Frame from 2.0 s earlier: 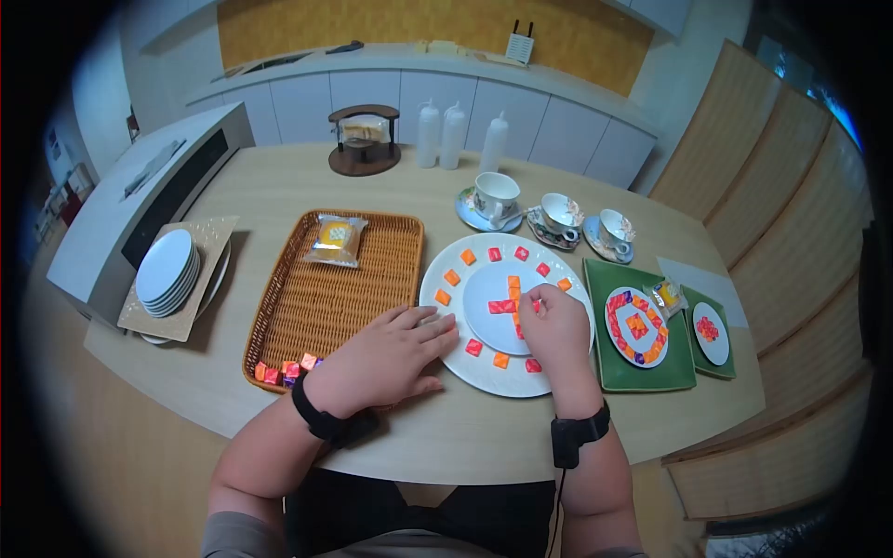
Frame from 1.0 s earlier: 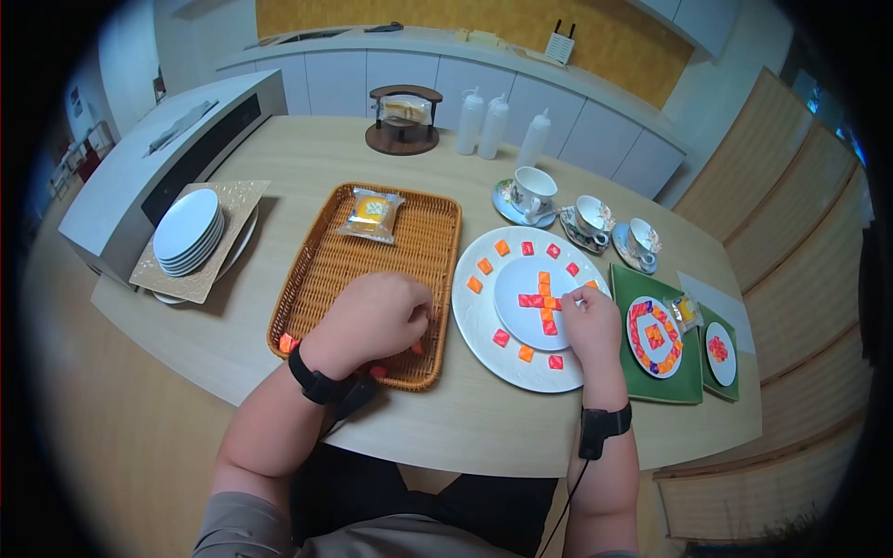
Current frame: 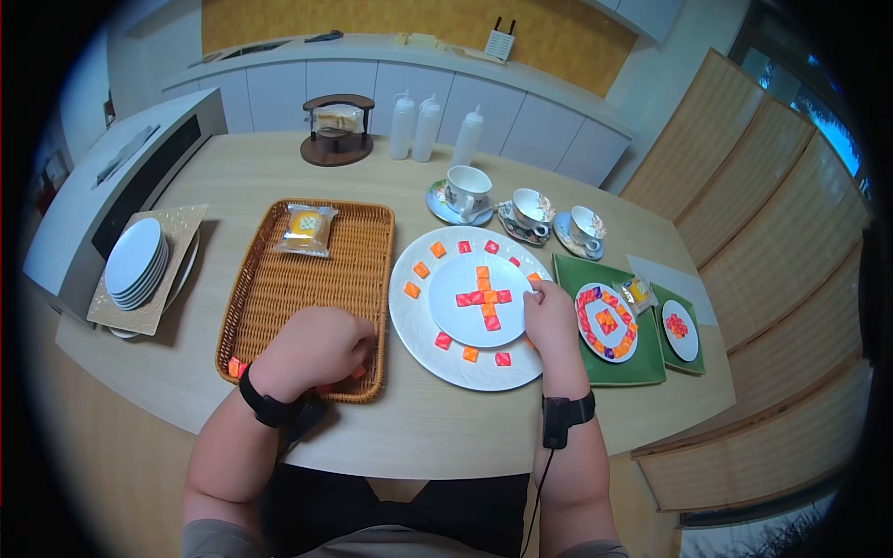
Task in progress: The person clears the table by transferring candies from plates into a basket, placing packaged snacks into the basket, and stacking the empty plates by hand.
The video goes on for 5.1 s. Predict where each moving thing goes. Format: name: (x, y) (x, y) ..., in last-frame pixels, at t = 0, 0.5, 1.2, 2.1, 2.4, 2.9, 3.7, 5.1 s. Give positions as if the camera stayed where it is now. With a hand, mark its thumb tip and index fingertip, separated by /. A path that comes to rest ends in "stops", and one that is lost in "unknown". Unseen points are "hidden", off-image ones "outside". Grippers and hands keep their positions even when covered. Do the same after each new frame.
small white plate: (481, 299) (471, 285) (374, 318) (394, 291) (268, 249) (127, 249) (141, 248) (141, 248)
red and orange square candies: (486, 297) (477, 285) (370, 320) (324, 353) (324, 353) (324, 353) (324, 353) hidden
left hand: (359, 349)/(359, 356) (357, 311)/(358, 309) (316, 307)/(331, 269) (344, 273)/(342, 261) (214, 239)/(218, 237) (99, 263)/(104, 273) (205, 258)/(202, 240) (494, 298)/(504, 249)
right hand: (526, 297)/(533, 290) (524, 281)/(523, 274) (401, 341)/(408, 295) (428, 326)/(443, 275) (441, 318)/(442, 284) (442, 338)/(438, 328) (426, 356)/(425, 352) (455, 489)/(444, 498)

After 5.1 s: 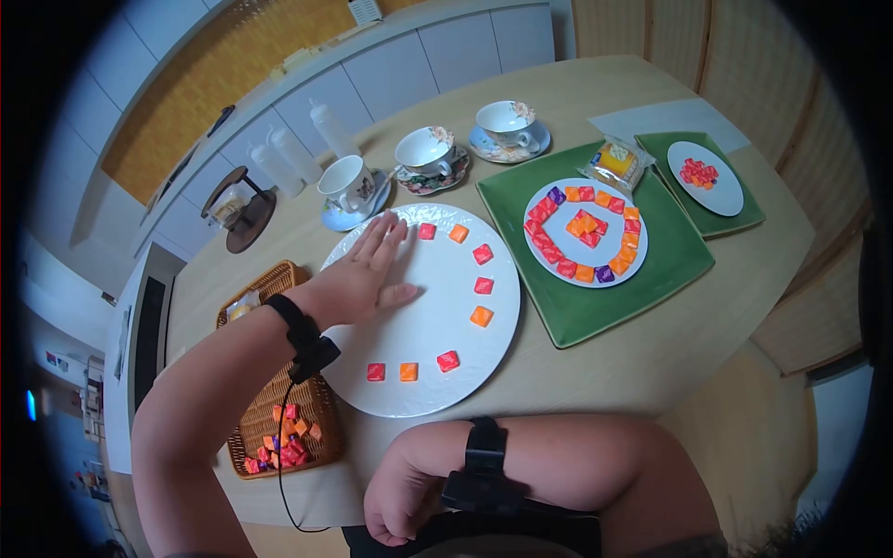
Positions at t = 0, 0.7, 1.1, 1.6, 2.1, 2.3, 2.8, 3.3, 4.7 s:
handful of red and orange candies: (481, 255) (467, 306) (433, 363) (433, 363) (438, 365) (442, 367) (439, 367) (431, 370) (412, 381)
left hand: (413, 290)/(401, 224) (477, 334)/(496, 288) (395, 344)/(412, 293) (383, 320)/(379, 258) (437, 406)/(448, 326) (445, 407)/(468, 345) (446, 402)/(466, 365) (448, 389)/(447, 369) (437, 401)/(427, 388)

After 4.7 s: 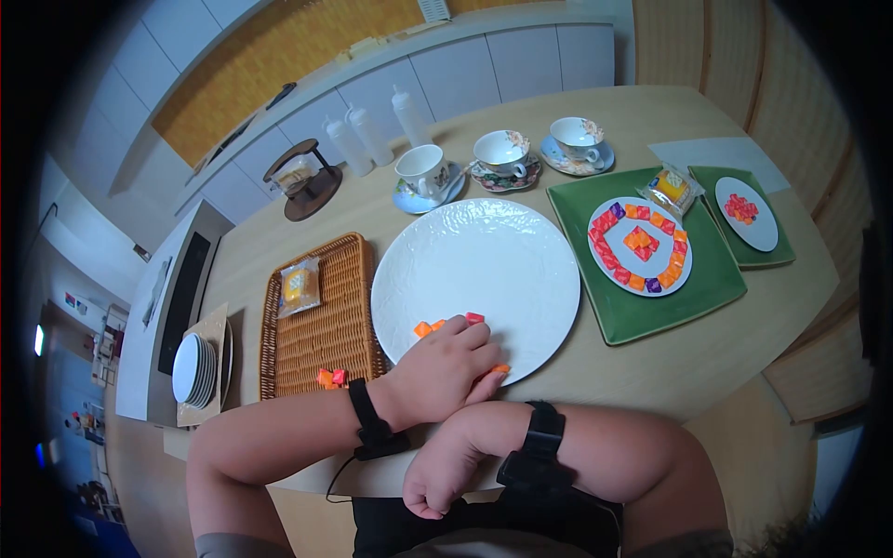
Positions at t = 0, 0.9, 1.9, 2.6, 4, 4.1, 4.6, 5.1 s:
handful of red and orange candies: (474, 357) (482, 352) (320, 343) (337, 380) stops
left hand: (497, 378)/(488, 365) (502, 359)/(480, 357) (335, 340)/(320, 344) (323, 381)/(319, 388) (315, 371)/(314, 375) stops
right hand: (449, 509)/(452, 514) (447, 508)/(446, 516) (447, 507)/(443, 512) (395, 388)/(396, 338) (400, 331)/(431, 339) (358, 331)/(390, 339) (385, 357)/(409, 333) (383, 364)/(404, 356)

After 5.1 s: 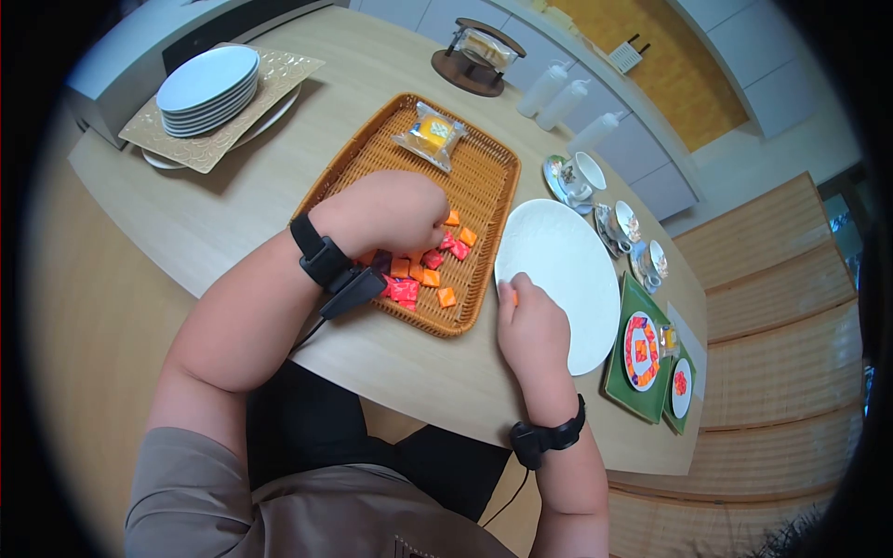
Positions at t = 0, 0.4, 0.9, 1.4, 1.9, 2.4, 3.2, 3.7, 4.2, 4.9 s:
small white plate: (640, 350) (640, 350) (640, 350) (640, 350) (637, 350) (623, 295) (494, 217) (609, 275) (630, 358) (358, 168)
red, orange and purple candies: (640, 350) (640, 350) (640, 350) (640, 350) (638, 349) (628, 295) (435, 259) (437, 273) stops
left hand: (428, 230)/(418, 230) (434, 210)/(418, 211) (432, 209)/(418, 209) (433, 216)/(419, 214) (434, 214)/(418, 214) (433, 215)/(411, 213) (431, 196)/(401, 209) (406, 256)/(425, 229) (459, 239)/(468, 211) (280, 114)/(284, 131)
right hand: (498, 289)/(515, 297) (465, 221)/(478, 233) (606, 296)/(601, 295) (653, 377)/(650, 373) (651, 378)/(648, 374) (647, 325)/(643, 318) (556, 231)/(552, 216) (645, 312)/(642, 295) (648, 384)/(645, 371) (590, 311)/(582, 294)

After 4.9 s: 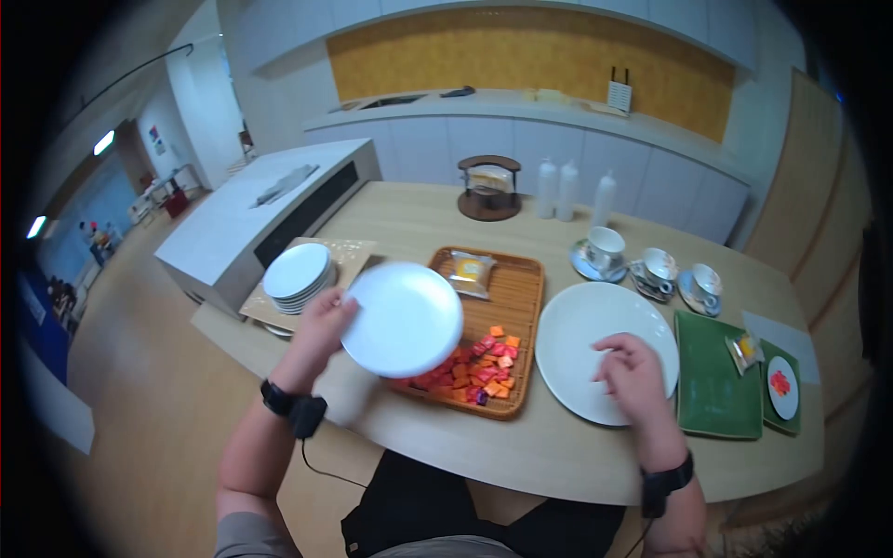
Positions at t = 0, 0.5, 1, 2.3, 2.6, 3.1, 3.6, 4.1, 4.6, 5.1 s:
small white plate: (400, 319) (289, 268) (302, 267) stops
small white plate with red candies: (781, 386) (781, 386) (781, 386) (781, 386) (781, 386) (781, 386) (781, 386) (781, 389) (780, 390) (774, 366)
wrapped yellow cake: (745, 350) (745, 350) (747, 347) (578, 337) (578, 340) (510, 276) stops
left hand: (350, 298)/(356, 306) (259, 274)/(260, 287) (303, 283)/(301, 297) (536, 386)/(528, 345) (566, 334)/(556, 334) (539, 316)/(531, 302) (575, 450)/(562, 440) (573, 448)/(562, 439) (571, 446)/(556, 438) (565, 442)/(555, 435)
right hand: (608, 362)/(595, 351) (645, 361)/(642, 366) (732, 367)/(736, 358) (622, 355)/(619, 362) (599, 384)/(599, 377) (619, 367)/(618, 367) (712, 336)/(711, 337) (788, 412)/(794, 412) (785, 419)/(783, 421) (783, 384)/(783, 382)

